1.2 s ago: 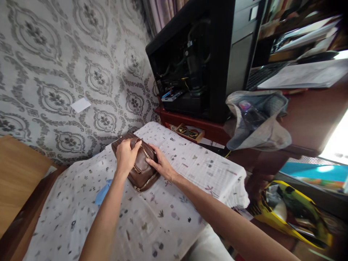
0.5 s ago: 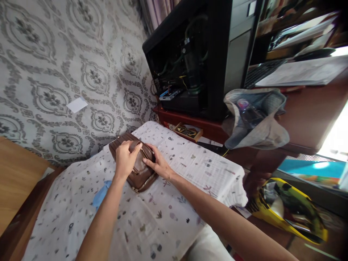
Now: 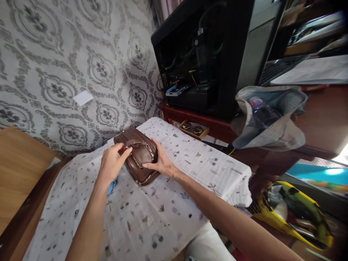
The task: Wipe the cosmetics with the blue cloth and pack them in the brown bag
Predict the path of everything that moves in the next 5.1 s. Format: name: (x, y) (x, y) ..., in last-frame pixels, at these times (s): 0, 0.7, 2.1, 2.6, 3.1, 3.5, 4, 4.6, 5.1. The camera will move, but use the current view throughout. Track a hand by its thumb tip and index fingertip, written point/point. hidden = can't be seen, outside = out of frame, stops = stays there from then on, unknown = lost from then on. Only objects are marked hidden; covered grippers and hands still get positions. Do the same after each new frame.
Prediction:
left hand: (131, 148)/(125, 155) (133, 158)/(133, 165) (145, 142)/(145, 142) (149, 144)/(144, 152) (135, 146)/(130, 153) (133, 152)/(126, 161) (133, 152)/(126, 162) (135, 153)/(127, 162) (138, 162)/(133, 170)
right hand: (142, 166)/(151, 138) (143, 162)/(150, 138) (147, 155)/(148, 140) (146, 154)/(149, 140) (143, 162)/(149, 139) (139, 165)/(151, 138) (137, 162)/(151, 138) stops

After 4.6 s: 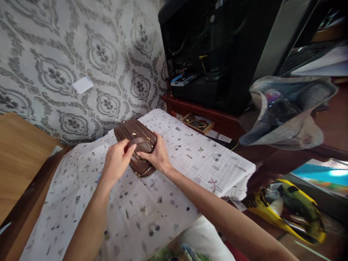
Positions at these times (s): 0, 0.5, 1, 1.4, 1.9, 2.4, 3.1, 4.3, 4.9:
left hand: (135, 145)/(127, 154) (138, 155)/(133, 162) (136, 154)/(132, 161) (148, 144)/(146, 139) (142, 139)/(139, 133) (143, 149)/(141, 133) (152, 142)/(151, 150) (157, 174)/(154, 181) (156, 179)/(157, 178)
right hand: (136, 153)/(152, 131) (137, 155)/(151, 132) (146, 157)/(149, 132) (144, 155)/(150, 132) (144, 160)/(149, 132) (144, 158)/(150, 133) (146, 152)/(150, 133) (145, 157)/(149, 133) (155, 167)/(150, 165)

